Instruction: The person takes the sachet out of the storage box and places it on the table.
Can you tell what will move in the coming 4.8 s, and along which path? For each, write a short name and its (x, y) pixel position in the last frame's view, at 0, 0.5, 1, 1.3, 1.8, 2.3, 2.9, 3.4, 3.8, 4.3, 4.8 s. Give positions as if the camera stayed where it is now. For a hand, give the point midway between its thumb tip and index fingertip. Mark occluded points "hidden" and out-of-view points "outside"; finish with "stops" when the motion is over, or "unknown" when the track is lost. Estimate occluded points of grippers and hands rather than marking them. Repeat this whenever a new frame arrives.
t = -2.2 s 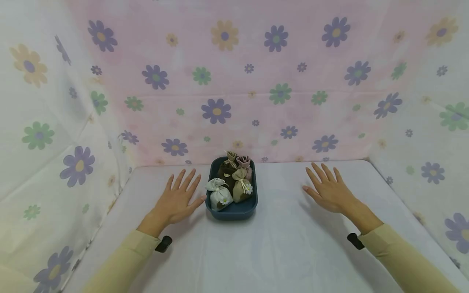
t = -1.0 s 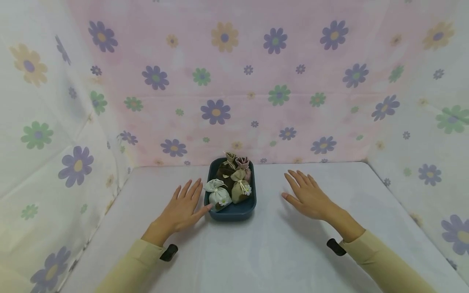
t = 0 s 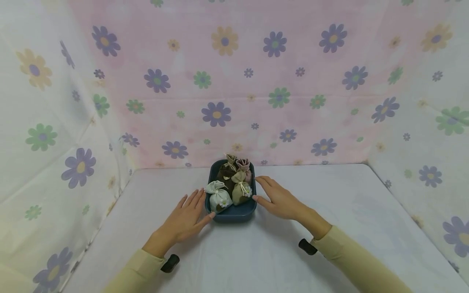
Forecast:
pale blue-white sachet: (219, 198) (219, 198) (219, 198) (219, 198) (219, 199) (224, 196) (243, 188) (256, 182) (270, 175) (279, 170) (282, 165)
right hand: (248, 187) (233, 189) (220, 189) (215, 190) (217, 197) (222, 192) (241, 184) (255, 178) (267, 171) (277, 165) (281, 160)

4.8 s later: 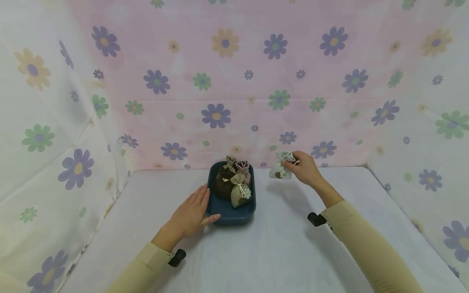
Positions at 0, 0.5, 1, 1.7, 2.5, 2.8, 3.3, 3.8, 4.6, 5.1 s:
pale blue-white sachet: (282, 168) (288, 166) (296, 167) (296, 171) (300, 169) stops
right hand: (280, 163) (288, 162) (296, 164) (296, 167) (302, 170) (298, 173) (284, 178) (274, 181) (256, 184) (245, 184)

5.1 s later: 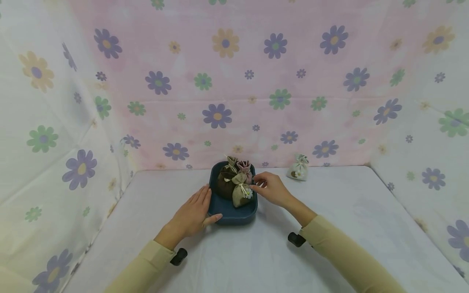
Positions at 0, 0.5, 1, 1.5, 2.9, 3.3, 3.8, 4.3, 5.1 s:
beige sachet with cream ribbon: (241, 193) (241, 193) (240, 193) (240, 194) (250, 179) (260, 174) (270, 168) stops
right hand: (246, 183) (239, 185) (236, 187) (236, 187) (250, 169) (261, 165) (271, 160) (275, 160) (271, 165)

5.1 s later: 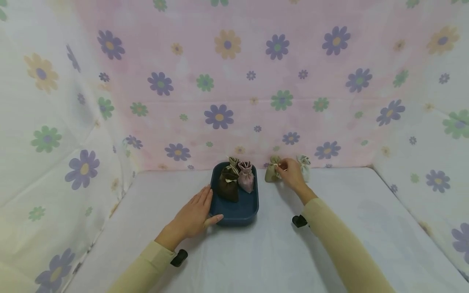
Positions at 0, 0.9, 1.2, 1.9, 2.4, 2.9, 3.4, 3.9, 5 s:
right hand: (273, 166) (275, 171) (271, 175) (255, 179) (242, 181) (233, 180) (227, 179) (224, 181) (228, 171)

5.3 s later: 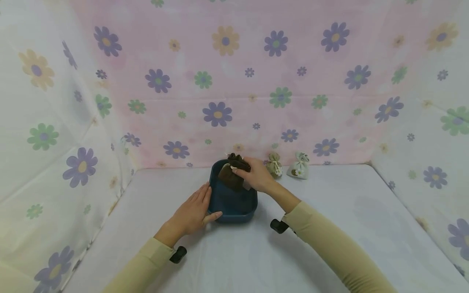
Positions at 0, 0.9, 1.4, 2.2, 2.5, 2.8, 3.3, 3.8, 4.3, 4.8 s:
dark brown sachet: (232, 174) (270, 170) (283, 172) (297, 179) stops
right hand: (230, 169) (268, 164) (282, 166) (295, 173) (297, 173) (298, 172) (306, 168) (298, 166) (278, 168) (262, 168)

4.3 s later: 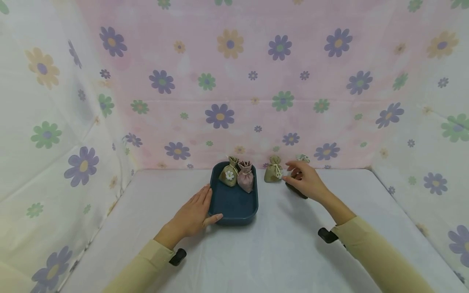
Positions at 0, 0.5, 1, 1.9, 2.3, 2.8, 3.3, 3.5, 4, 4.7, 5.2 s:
dusty pink sachet: (245, 178) (245, 178) (245, 178) (242, 178) (243, 179) (243, 181) (246, 179) (250, 175) (266, 173) (268, 181) (268, 182)
right hand: (279, 171) (263, 170) (251, 172) (236, 177) (237, 177) (238, 175) (243, 172) (248, 168) (264, 166) (268, 175) (269, 175)

